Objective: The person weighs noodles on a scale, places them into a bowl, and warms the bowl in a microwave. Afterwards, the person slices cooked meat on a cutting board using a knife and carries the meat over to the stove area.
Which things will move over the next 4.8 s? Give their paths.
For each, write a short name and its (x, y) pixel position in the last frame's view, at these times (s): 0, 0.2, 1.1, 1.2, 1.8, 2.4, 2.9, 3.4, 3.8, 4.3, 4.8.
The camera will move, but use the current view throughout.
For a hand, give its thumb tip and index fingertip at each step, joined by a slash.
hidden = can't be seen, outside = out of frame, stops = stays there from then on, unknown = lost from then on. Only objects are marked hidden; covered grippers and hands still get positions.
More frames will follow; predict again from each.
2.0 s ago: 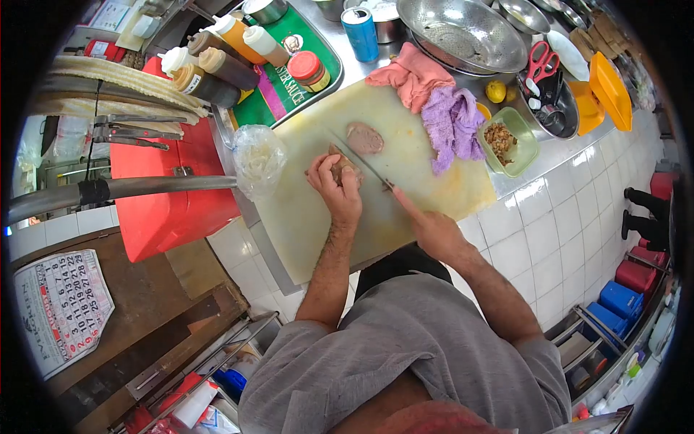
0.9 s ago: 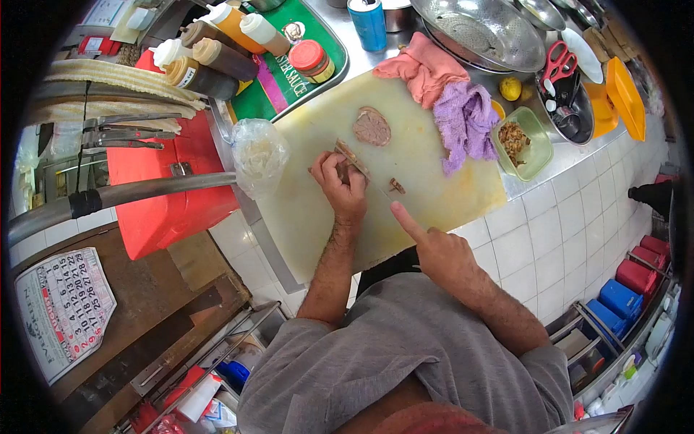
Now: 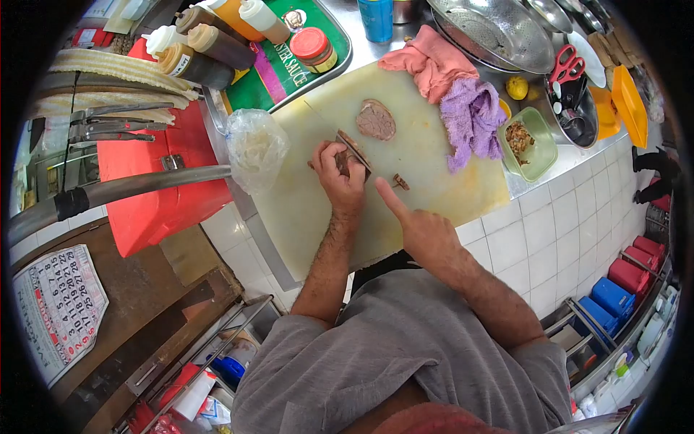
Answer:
black-handled kitchen knife: (367, 168) (362, 159) (364, 159) (375, 171) (364, 160) (387, 163) (390, 192) (385, 183) (383, 185) (366, 164) (368, 170)
right hand: (408, 224)/(384, 180) (404, 218)/(381, 174) (410, 216)/(383, 171) (418, 230)/(397, 187) (408, 217)/(384, 175) (431, 233)/(412, 183) (435, 254)/(414, 211) (425, 242)/(405, 194) (421, 243)/(400, 193) (405, 222)/(384, 177) (412, 231)/(392, 186)

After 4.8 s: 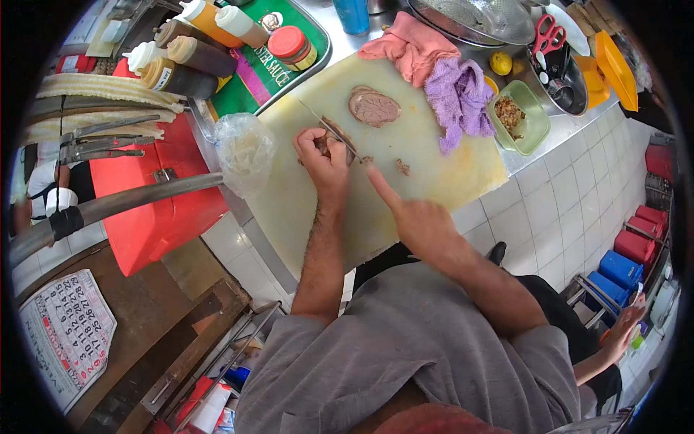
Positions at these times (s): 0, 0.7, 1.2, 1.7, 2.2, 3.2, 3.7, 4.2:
black-handled kitchen knife: (358, 158) (370, 169) (379, 161) (387, 162) (377, 173) (348, 151) (352, 153) (369, 169)
right hand: (410, 217)/(383, 172) (413, 218)/(389, 177) (428, 215)/(399, 171) (434, 223)/(414, 171) (429, 235)/(404, 188) (391, 202)/(367, 156) (394, 205)/(369, 161) (405, 220)/(383, 177)

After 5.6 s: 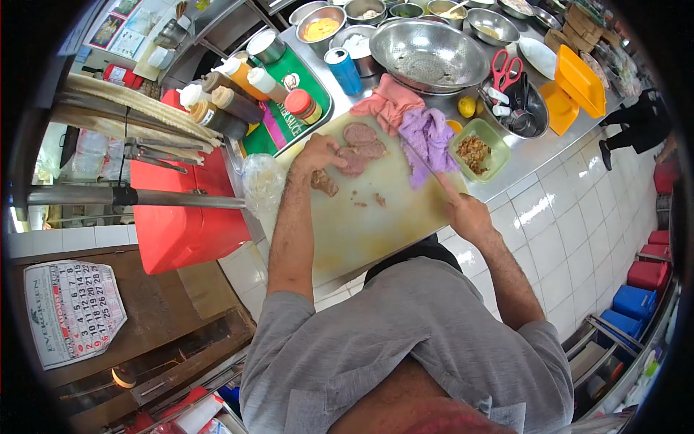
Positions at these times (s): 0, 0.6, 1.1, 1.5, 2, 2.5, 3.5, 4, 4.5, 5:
black-handled kitchen knife: (426, 164) (418, 163) (420, 157) (419, 159) (377, 183) (351, 191) (348, 199) (342, 189) (330, 173) (358, 205)
left hand: (342, 165)/(334, 147) (342, 140)/(345, 127) (359, 142)/(349, 127) (364, 146)/(362, 134) (309, 173)/(305, 167) (316, 174)/(315, 172) (316, 175)/(314, 173) (317, 176)/(315, 173) (327, 188)/(313, 173) (326, 190)/(315, 176)
right hand: (450, 207)/(442, 172) (449, 198)/(444, 165) (449, 198)/(447, 165) (452, 198)/(445, 166) (420, 220)/(402, 185) (390, 236)/(367, 201) (377, 239)/(354, 201) (365, 227)/(343, 192) (359, 214)/(331, 179) (383, 246)/(362, 211)

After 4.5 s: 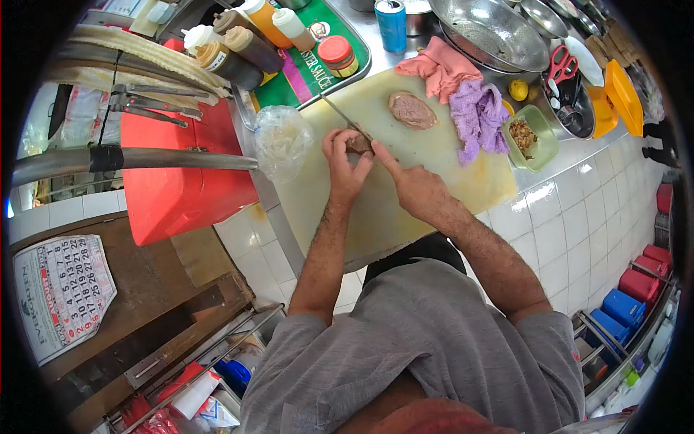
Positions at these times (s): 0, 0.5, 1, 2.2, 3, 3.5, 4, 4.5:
black-handled kitchen knife: (363, 135) (394, 177) (379, 166) (370, 152) (446, 101) (453, 125) stops
chunk of cooked meat: (357, 143) (359, 144) (355, 139) (355, 137) (374, 144) (328, 144) (292, 146) (292, 146)
left hand: (368, 153)/(353, 132) (366, 155)/(353, 136) (360, 151)/(348, 136) (367, 150)/(351, 135) (380, 162)/(372, 124) (319, 133)/(313, 103) (366, 147)/(363, 126) (381, 167)/(362, 146)
right hand: (407, 187)/(379, 143) (434, 228)/(414, 184) (414, 202)/(391, 160) (412, 182)/(383, 145) (464, 135)/(457, 111) (408, 113)/(386, 95) (422, 125)/(392, 102) (434, 125)/(396, 106)

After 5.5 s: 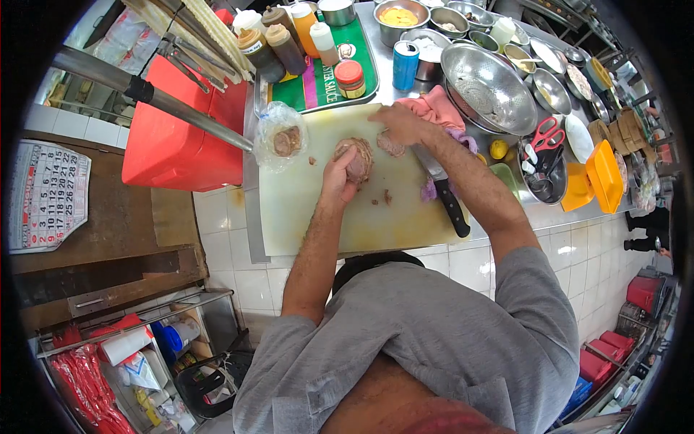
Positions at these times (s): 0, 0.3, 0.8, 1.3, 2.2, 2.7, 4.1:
stack of cooked meat slices: (354, 161) (346, 166) (347, 168) (341, 161) (294, 202) (306, 201) (166, 274)
left hand: (351, 147)/(357, 142) (337, 151)/(348, 147) (339, 154)/(350, 148) (321, 149)/(342, 143) (278, 193)/(288, 185) (281, 192)/(302, 177) (155, 274)/(161, 262)
right hand: (385, 138)/(373, 119) (401, 154)/(378, 136) (386, 148)/(374, 135) (361, 149)/(359, 134) (382, 207)/(372, 204) (297, 197)/(297, 193) (151, 281)/(146, 277)

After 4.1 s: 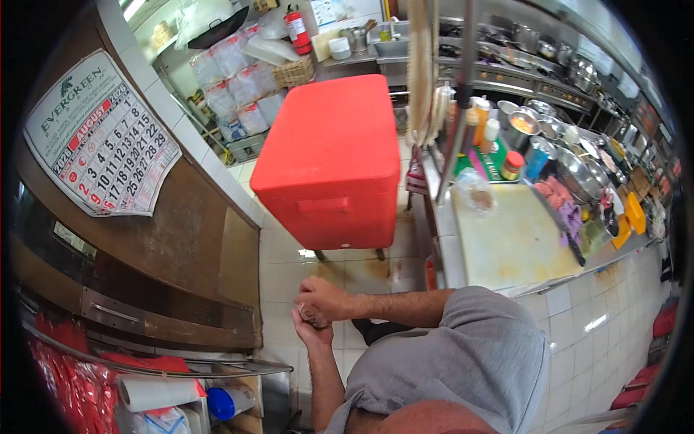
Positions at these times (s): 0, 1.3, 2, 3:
stack of cooked meat slices: (313, 314) (233, 146) (292, 88) (412, 57)
left hand: (291, 311)/(307, 296) (226, 140)/(236, 140) (290, 81)/(297, 84) (414, 54)/(418, 57)
right hand: (310, 313)/(300, 306) (263, 102)/(265, 99) (330, 67)/(333, 65) (428, 47)/(431, 44)

